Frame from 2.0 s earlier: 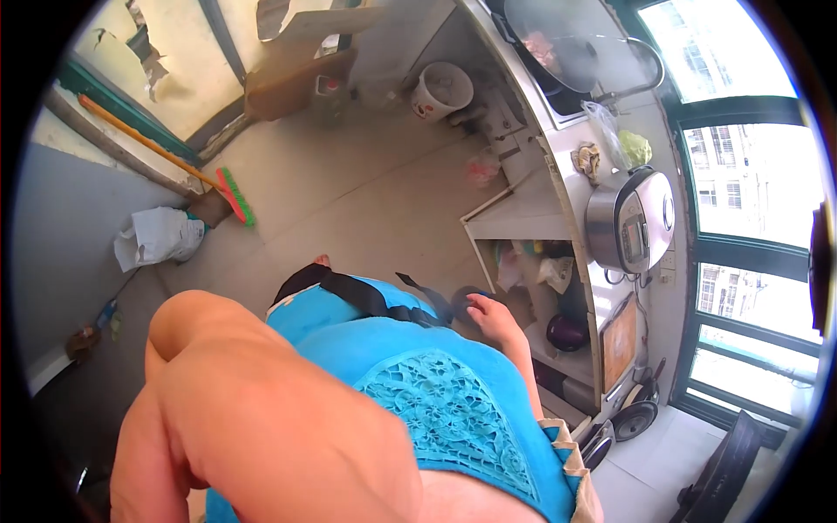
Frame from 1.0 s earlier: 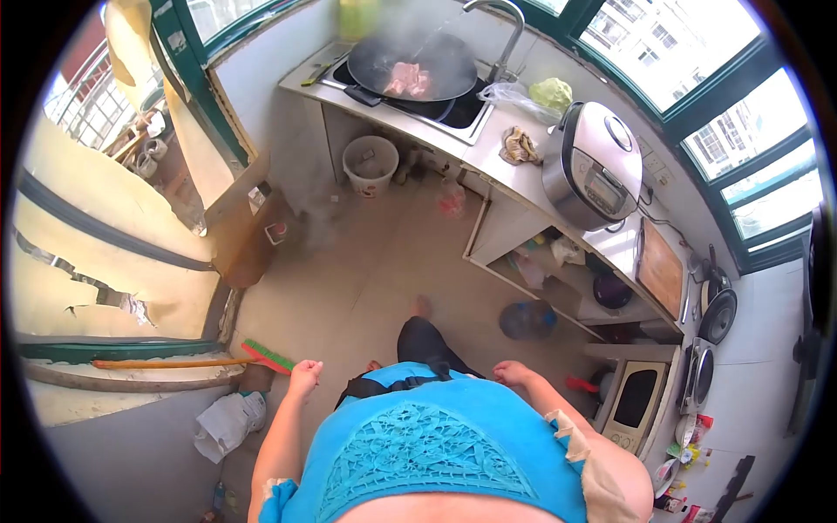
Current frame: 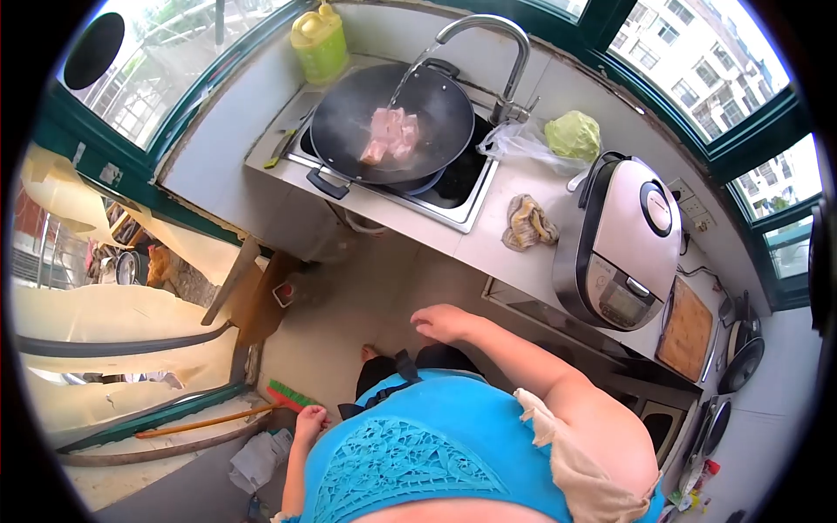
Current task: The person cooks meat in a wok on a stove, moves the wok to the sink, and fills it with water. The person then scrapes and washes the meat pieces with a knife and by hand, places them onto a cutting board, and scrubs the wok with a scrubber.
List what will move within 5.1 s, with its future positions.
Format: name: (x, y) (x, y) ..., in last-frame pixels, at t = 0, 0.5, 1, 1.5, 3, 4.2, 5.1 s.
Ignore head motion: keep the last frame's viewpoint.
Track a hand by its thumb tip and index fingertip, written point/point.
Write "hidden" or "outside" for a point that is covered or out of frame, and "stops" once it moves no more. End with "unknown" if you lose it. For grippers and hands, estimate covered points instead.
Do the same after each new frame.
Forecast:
thick pork belly strip: (377, 136) (377, 136) (377, 136) (377, 136) (365, 120) (376, 130) (376, 130)
chrome faucet lever: (526, 109) (526, 109) (526, 109) (524, 106) (491, 91) (518, 106) (525, 106)
left hand: (324, 409)/(324, 411) (284, 372)/(286, 373) (282, 362)/(285, 365) (293, 357)/(297, 358) (303, 296)/(307, 296) (307, 285)/(311, 286) (304, 323)/(306, 323)
right hand: (422, 327)/(415, 321) (437, 234)/(434, 222) (544, 96)/(547, 108) (533, 90)/(530, 96) (370, 91)/(372, 96) (524, 113)/(529, 111) (392, 109)/(401, 104)

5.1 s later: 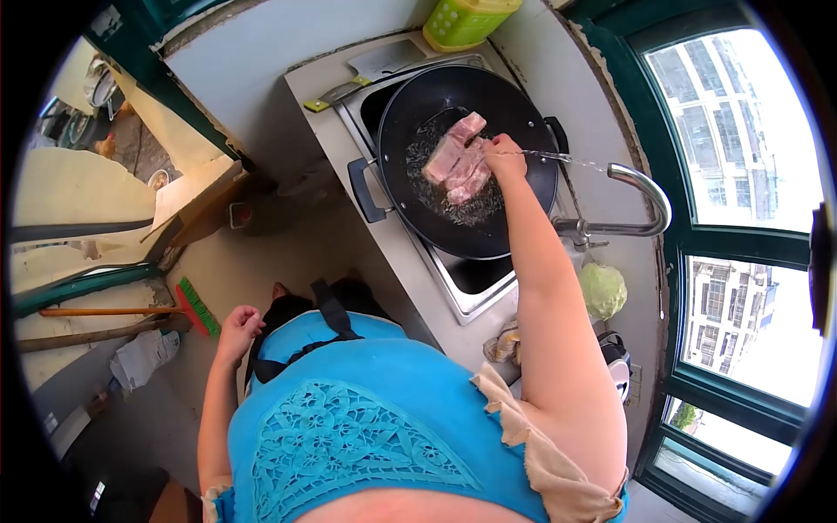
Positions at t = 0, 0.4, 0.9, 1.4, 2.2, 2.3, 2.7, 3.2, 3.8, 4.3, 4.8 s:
pork belly strip: (472, 182) (472, 182) (472, 182) (472, 182) (475, 184) (478, 181) (472, 167) (469, 170) (469, 170) (469, 170) (473, 145)
left hand: (256, 315)/(258, 314) (251, 330)/(254, 330) (257, 309)/(260, 310) (260, 321)/(263, 321) (261, 312)/(263, 312) (263, 308)/(264, 308) (262, 311)/(264, 311) (289, 282)/(291, 280) (372, 244)/(374, 244) (359, 218)/(361, 219) (339, 101)/(337, 79)
right hand: (486, 144)/(496, 142) (479, 144)/(492, 143) (509, 172)/(516, 161) (489, 142)/(492, 136) (493, 179)/(498, 169) (498, 177)/(501, 163) (488, 157)/(489, 144) (504, 135)/(506, 140) (573, 211)/(572, 207) (588, 245)/(591, 244) (457, 152)/(484, 145)

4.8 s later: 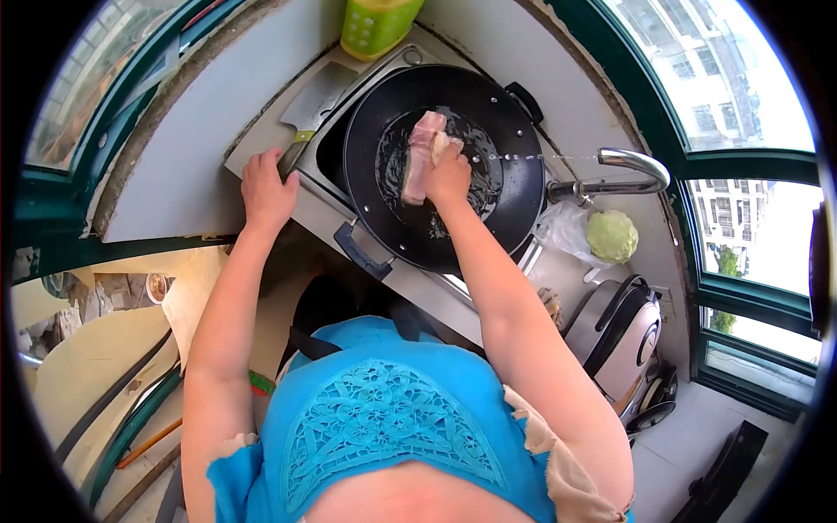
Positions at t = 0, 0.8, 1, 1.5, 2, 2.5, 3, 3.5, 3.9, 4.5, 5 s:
pork belly strip: (443, 150) (456, 196) (455, 202) (472, 194) (508, 153) (446, 158) (439, 158) (437, 158) (443, 163) (450, 161) (453, 160)
cleaver with green and grey handle: (309, 118) (316, 82) (432, 114) (519, 151) (533, 151) (464, 145) (458, 159) (453, 172) (472, 165) (456, 174) (462, 181)
left hand: (292, 174)/(278, 152) (302, 157)/(288, 137) (403, 178)/(391, 151) (464, 195)/(472, 193) (492, 167)/(480, 155) (438, 181)/(431, 160) (433, 174)/(429, 161) (434, 177)/(423, 166) (428, 185)/(418, 167) (426, 175)/(421, 164) (423, 175)/(419, 166)
right hand: (431, 164)/(455, 145) (456, 178)/(463, 174) (463, 139)/(447, 145) (523, 189)/(529, 190) (543, 195)/(551, 188) (485, 182)/(490, 183) (484, 190)/(488, 193) (489, 205)/(492, 207) (497, 205)/(500, 206) (483, 210)/(489, 212) (496, 216)/(500, 218)

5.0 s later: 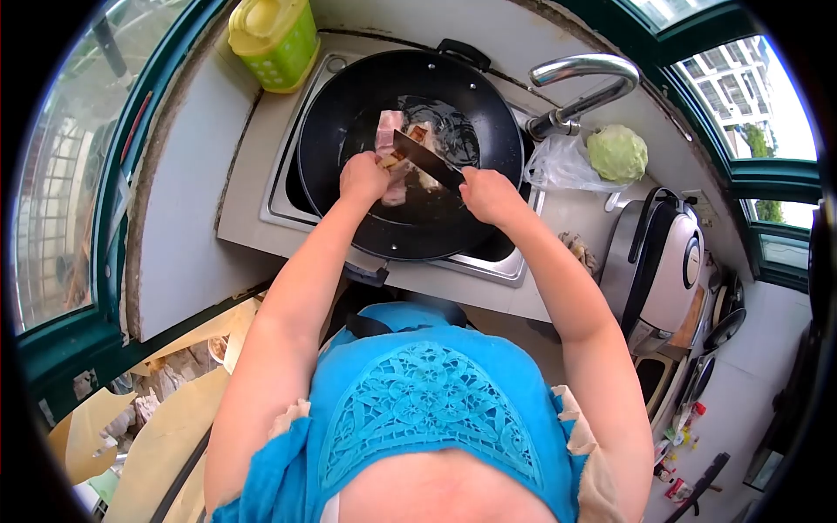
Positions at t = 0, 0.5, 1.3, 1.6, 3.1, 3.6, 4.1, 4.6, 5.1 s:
thick pork belly strip: (390, 150) (390, 150) (390, 150) (390, 150) (401, 154) (401, 166) (409, 159) (418, 146) (428, 149)
pork belly strip: (405, 145) (403, 150) (402, 149) (429, 167) (448, 170) stops
cleaver with green and grey handle: (429, 160) (458, 133) (431, 152) (469, 133) (426, 155) (421, 151) (416, 126) (403, 149) (403, 144)
left hand: (386, 171)/(380, 164) (391, 172)/(378, 163) (397, 161)/(385, 148) (428, 167)/(417, 148) (373, 134)/(387, 138) (381, 148)/(394, 151) (390, 143)/(401, 141) (394, 139)/(413, 136) (404, 135)/(426, 132)
right hand: (470, 183)/(477, 183) (484, 163)/(488, 163) (466, 175)/(473, 175) (493, 170)/(499, 171) (457, 189)/(462, 190) (457, 179)/(463, 180) (450, 158)/(463, 159) (448, 176)/(457, 177) (443, 181)/(452, 181)

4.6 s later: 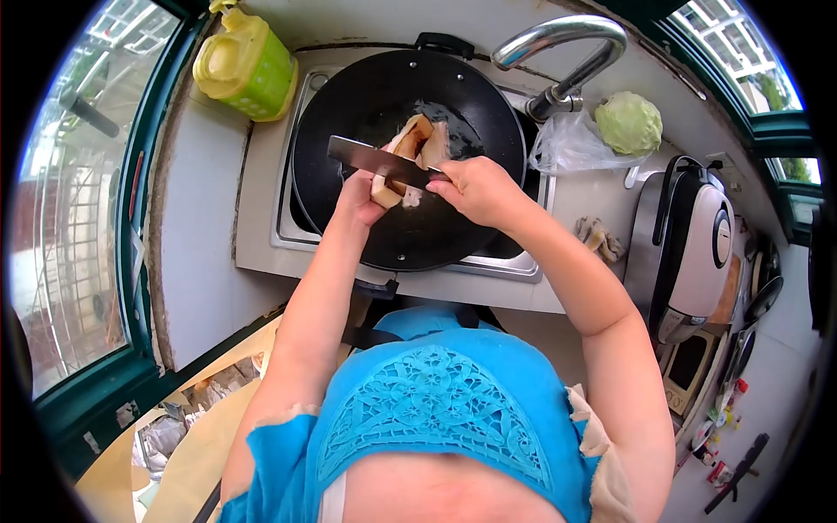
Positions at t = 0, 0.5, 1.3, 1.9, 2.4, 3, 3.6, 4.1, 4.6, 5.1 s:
thick pork belly strip: (399, 157) (407, 159) (408, 169) (408, 186) (407, 192) (396, 189) (405, 190) (396, 220) (398, 216) (406, 211)
cleaver with green and grey handle: (385, 162) (383, 158) (404, 131) (423, 117) (407, 127) (399, 120) (426, 102) (389, 138) (389, 143) (397, 123)
left hand: (380, 151)/(401, 143) (388, 145)/(411, 137) (389, 153)/(405, 144) (384, 163)/(416, 156) (391, 160)/(417, 155) (384, 156)/(406, 153) (388, 175)/(406, 157) (412, 194)/(415, 161) (409, 190)/(417, 163) (401, 156)/(415, 151)
right hand: (434, 183)/(447, 181) (430, 189)/(442, 187) (440, 173)/(454, 172) (455, 159)/(464, 156) (446, 169)/(450, 162) (437, 160)/(443, 158) (454, 148)/(467, 147) (442, 163)/(451, 157) (437, 175)/(442, 169) (442, 159)/(457, 159)

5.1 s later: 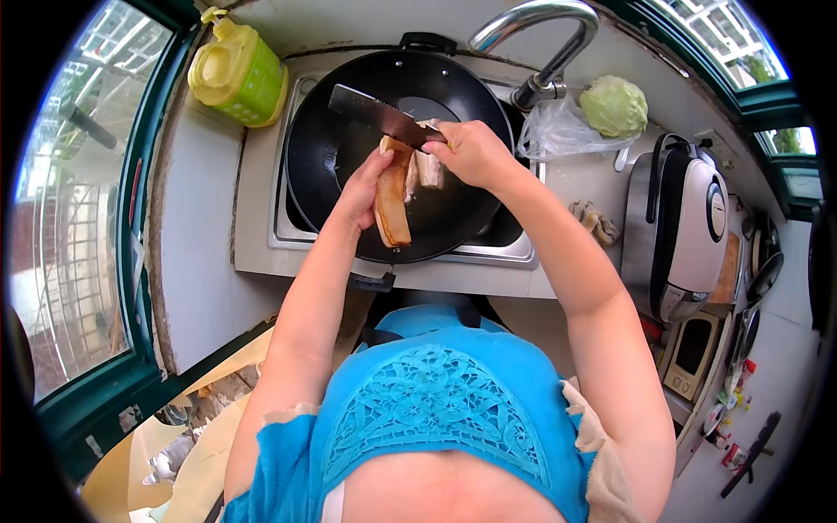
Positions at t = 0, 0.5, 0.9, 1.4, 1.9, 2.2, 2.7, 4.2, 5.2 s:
thick pork belly strip: (392, 191) (383, 190) (367, 175) (394, 142) stops
pork belly strip: (430, 162) (430, 162) (430, 162) (430, 162) (430, 162) (430, 162) (430, 162) (390, 152) (391, 159)
pork belly strip: (411, 177) (411, 177) (411, 177) (421, 161) (427, 158) (425, 159) (369, 150) (364, 140) (364, 140)
cleaver with green and grey handle: (383, 116) (389, 97) (430, 90) (470, 93) (452, 103) (434, 113) (422, 115) (405, 99) (395, 90)
left hand: (389, 149)/(403, 144) (380, 151)/(397, 147) (375, 149)/(355, 134) (415, 164)/(399, 150) (416, 185)/(398, 166) (418, 180)/(405, 170) (375, 169)/(363, 148) (374, 143)/(396, 141) (377, 153)/(392, 150)
right hand: (429, 148)/(443, 148) (423, 139)/(435, 140) (449, 130)/(461, 142) (491, 137)/(503, 151) (477, 145)/(482, 154) (465, 150)/(474, 154) (460, 144)/(471, 146) (447, 132)/(461, 133) (426, 138)/(436, 138)

